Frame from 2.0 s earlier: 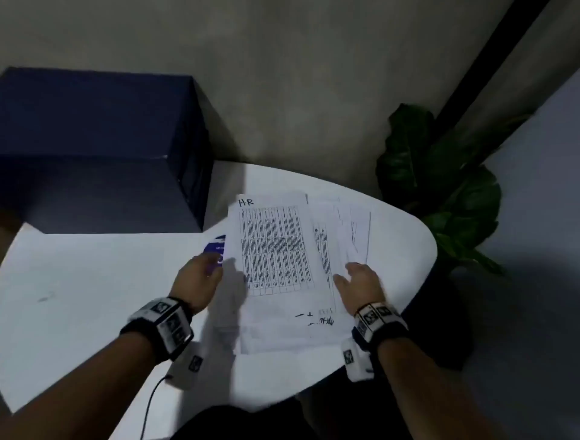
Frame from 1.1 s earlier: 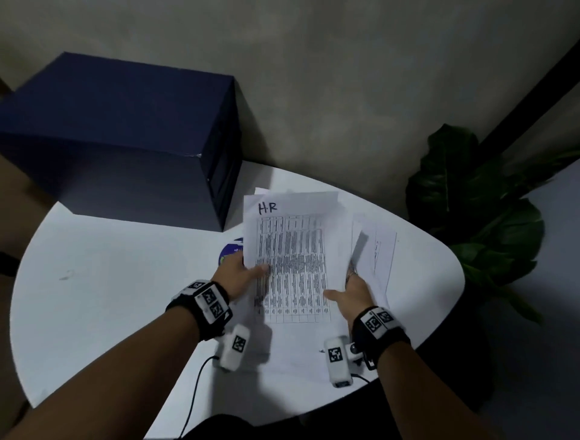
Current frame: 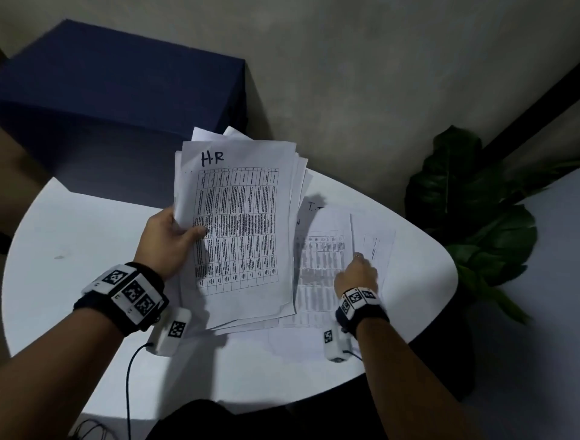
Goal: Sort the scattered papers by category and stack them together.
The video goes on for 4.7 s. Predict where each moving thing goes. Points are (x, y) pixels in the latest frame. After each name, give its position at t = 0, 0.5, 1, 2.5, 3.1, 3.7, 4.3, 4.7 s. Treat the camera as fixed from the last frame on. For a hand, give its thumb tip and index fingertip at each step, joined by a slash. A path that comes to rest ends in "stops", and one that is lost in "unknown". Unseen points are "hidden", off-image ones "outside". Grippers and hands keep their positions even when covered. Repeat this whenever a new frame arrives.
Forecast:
stack of printed papers: (237, 231) (248, 242) (243, 254) (252, 280) (249, 281) (258, 320) (262, 278) (293, 160)
sheets marked ADMIN: (322, 268) (331, 275) (336, 261) (257, 279) (254, 281) (264, 325) hidden hidden
sheets marked IT: hidden hidden hidden (328, 266) (325, 270) (345, 217) (266, 278) (294, 170)
left hand: (206, 227)/(196, 220) (215, 238)/(206, 232) (212, 249)/(204, 241) (213, 268)/(208, 256) (210, 272)/(206, 262) (225, 274)/(226, 274) (229, 265)/(224, 247) (218, 198)/(215, 175)
right hand: (337, 273)/(354, 258) (326, 285)/(367, 257) (354, 263)/(371, 256) (310, 281)/(359, 259) (351, 259)/(364, 252) (393, 203)/(406, 195) (294, 272)/(319, 255) (339, 209)/(347, 205)

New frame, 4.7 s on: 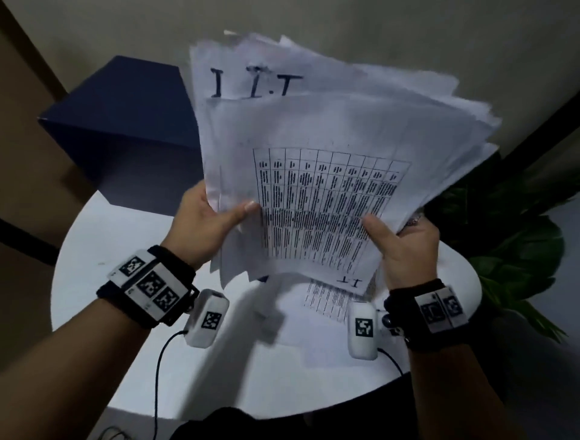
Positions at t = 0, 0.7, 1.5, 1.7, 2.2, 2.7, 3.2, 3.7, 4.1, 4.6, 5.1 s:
stack of printed papers: (322, 172) (298, 215) (270, 228) (277, 275) (247, 282) (281, 290) (275, 288) (274, 291) (260, 298) (281, 281) (315, 189)
sheets marked IT: (328, 304) (328, 304) (363, 275) (368, 250) (333, 268) (286, 289) (282, 286) (278, 289) (263, 289) hidden hidden
sheets marked IT: hidden hidden hidden hidden hidden (353, 281) (347, 281) (393, 232) (346, 247) (284, 284) (315, 198)
left hand: (253, 207)/(250, 187) (263, 235)/(258, 230) (242, 244)/(234, 254) (250, 273)/(239, 285) (248, 269)/(241, 277) (246, 285)/(238, 275) (241, 283)/(233, 272) (239, 285)/(231, 275) (249, 271)/(243, 281) (254, 269)/(245, 264) (262, 223)/(256, 207)
right hand: (364, 216)/(372, 213) (342, 277)/(375, 270) (355, 284)/(382, 279) (384, 259)/(396, 252) (352, 268)/(372, 260) (350, 286)/(383, 279) (361, 283)/(379, 276) (430, 226)/(438, 225) (379, 245)/(385, 242) (312, 280)/(343, 267) (347, 225)/(362, 204)

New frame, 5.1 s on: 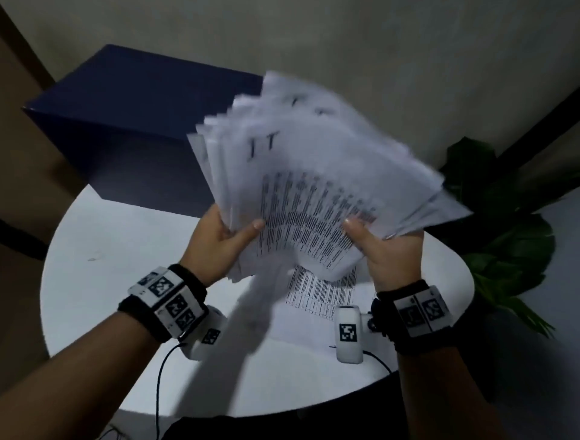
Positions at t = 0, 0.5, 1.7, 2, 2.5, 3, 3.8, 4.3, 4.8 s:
stack of printed papers: (313, 186) (286, 217) (240, 274) (284, 286) (254, 288) (273, 289) (273, 288) (265, 284) (264, 284)
sheets marked IT: (313, 195) (288, 221) hidden hidden hidden hidden hidden hidden hidden
sheets marked IT: (319, 295) (319, 295) (320, 263) (295, 282) (258, 288) (276, 289) hidden hidden hidden
sheets marked IT: hidden hidden hidden (370, 265) (330, 273) (379, 243) (275, 288) (268, 284) (265, 284)
sheets marked IT: hidden hidden hidden hidden hidden hidden (379, 259) (366, 268) (363, 271)
left hand: (259, 220)/(252, 203) (250, 222)/(251, 224) (247, 256)/(241, 277) (247, 279)/(236, 276) (229, 276)/(223, 272) (234, 280)/(229, 277) (247, 280)/(231, 277) (232, 271)/(224, 270) (229, 272)/(222, 272)
right hand: (345, 222)/(360, 202) (332, 284)/(377, 282) (356, 266)/(363, 265) (338, 285)/(369, 283) (363, 267)/(370, 273) (406, 235)/(407, 231) (340, 265)/(350, 264) (394, 283)/(404, 280) (374, 291)/(391, 278)

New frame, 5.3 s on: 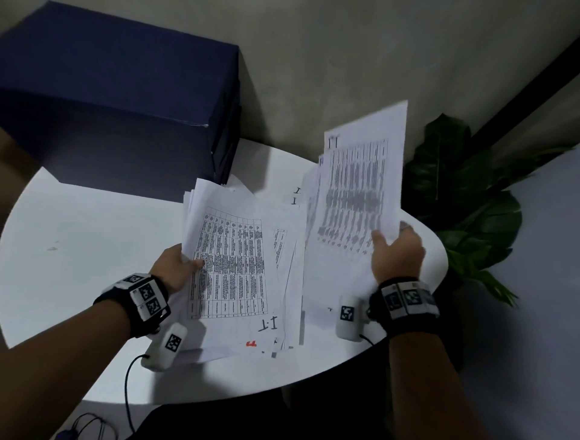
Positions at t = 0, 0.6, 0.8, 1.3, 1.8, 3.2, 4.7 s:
stack of printed papers: (240, 270) (234, 308) (209, 276) (262, 277) (270, 193) (239, 219) (230, 275)
sheets marked IT: (240, 270) (239, 312) hidden hidden hidden hidden hidden
sheets marked IT: (355, 209) (323, 205) (284, 263) (272, 268) (269, 193) (239, 222) (230, 275)
sheets marked IT: hidden hidden (348, 246) (348, 246) hidden (335, 254) (362, 195)
left hand: (203, 259)/(193, 260) (211, 247)/(210, 258) (204, 237)/(214, 256) (228, 250)/(208, 253) (201, 216)/(196, 197) (204, 218)/(187, 228) (204, 267)/(184, 276)
right hand: (379, 230)/(393, 223) (356, 227)/(366, 223) (314, 272)/(327, 266) (308, 282)/(333, 256) (306, 222)/(318, 210) (334, 277)/(374, 262) (381, 218)/(391, 215)

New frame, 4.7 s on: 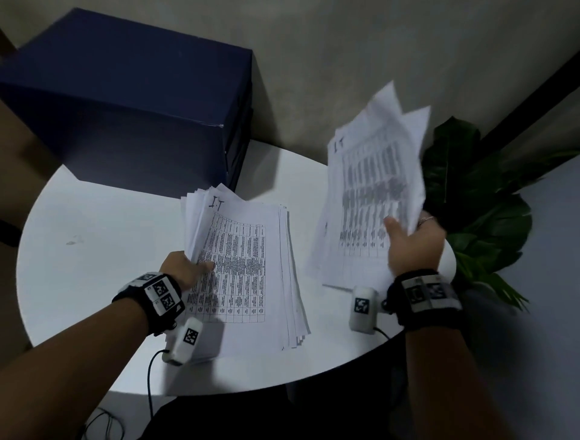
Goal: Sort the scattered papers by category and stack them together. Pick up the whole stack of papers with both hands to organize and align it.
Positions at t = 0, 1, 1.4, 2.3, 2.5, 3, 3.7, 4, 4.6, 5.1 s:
stack of printed papers: (240, 272) (260, 273) (259, 274) (275, 272) (278, 270) (308, 157) (281, 204) (276, 197) (283, 197) (283, 197)
sheets marked IT: (372, 195) (268, 272) (267, 274) hidden hidden hidden hidden hidden hidden hidden
sheet with red IT label: hidden (367, 228) (373, 181) (280, 272) (281, 269) (308, 162) (281, 211) (276, 206) (283, 208) (283, 209)
left hand: (215, 263)/(195, 272) (216, 271)/(185, 246) (206, 255)/(200, 261) (238, 240)/(222, 242) (243, 246)/(232, 246) (230, 163)/(223, 140) (226, 179)/(214, 159) (211, 149)/(193, 124) (228, 122)/(223, 116) (220, 122)/(225, 115)
right hand: (390, 217)/(400, 215) (368, 266)/(388, 256) (388, 209)/(389, 206) (304, 259)/(323, 241) (304, 260)/(329, 241) (334, 201)/(341, 196) (321, 204)/(334, 192) (324, 181)/(357, 161) (344, 170)/(351, 159) (347, 172)/(355, 161)

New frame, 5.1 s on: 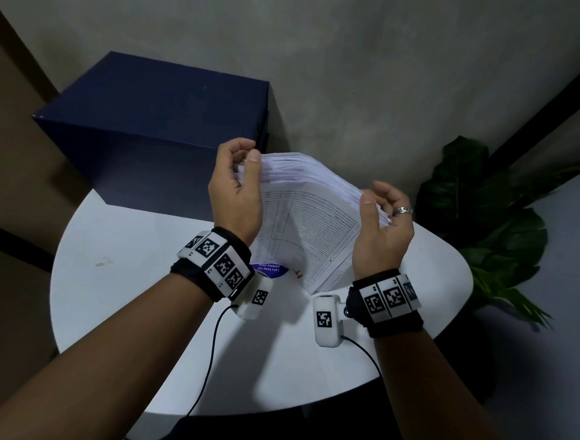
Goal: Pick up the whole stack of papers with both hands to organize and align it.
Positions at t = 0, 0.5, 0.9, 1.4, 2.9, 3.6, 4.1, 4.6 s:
stack of printed papers: (308, 220) (307, 219) (307, 222) (307, 234) (308, 234) (306, 230) (309, 236) (313, 237)
sheet with red IT label: (308, 231) (307, 230) (307, 229) (307, 244) (308, 240) (306, 239) (310, 243) (313, 247)
left hand: (251, 153)/(255, 146) (262, 162)/(245, 141) (275, 190)/(265, 175) (279, 202)/(259, 185) (274, 202)/(266, 184) (240, 179)/(251, 177) (283, 219)/(265, 191) (283, 223)/(276, 199)
right hand: (368, 195)/(375, 185) (370, 194)/(376, 186) (347, 205)/(357, 199) (369, 198)/(384, 188) (354, 215)/(362, 204) (362, 203)/(387, 190) (346, 222)/(371, 200) (404, 203)/(398, 193)

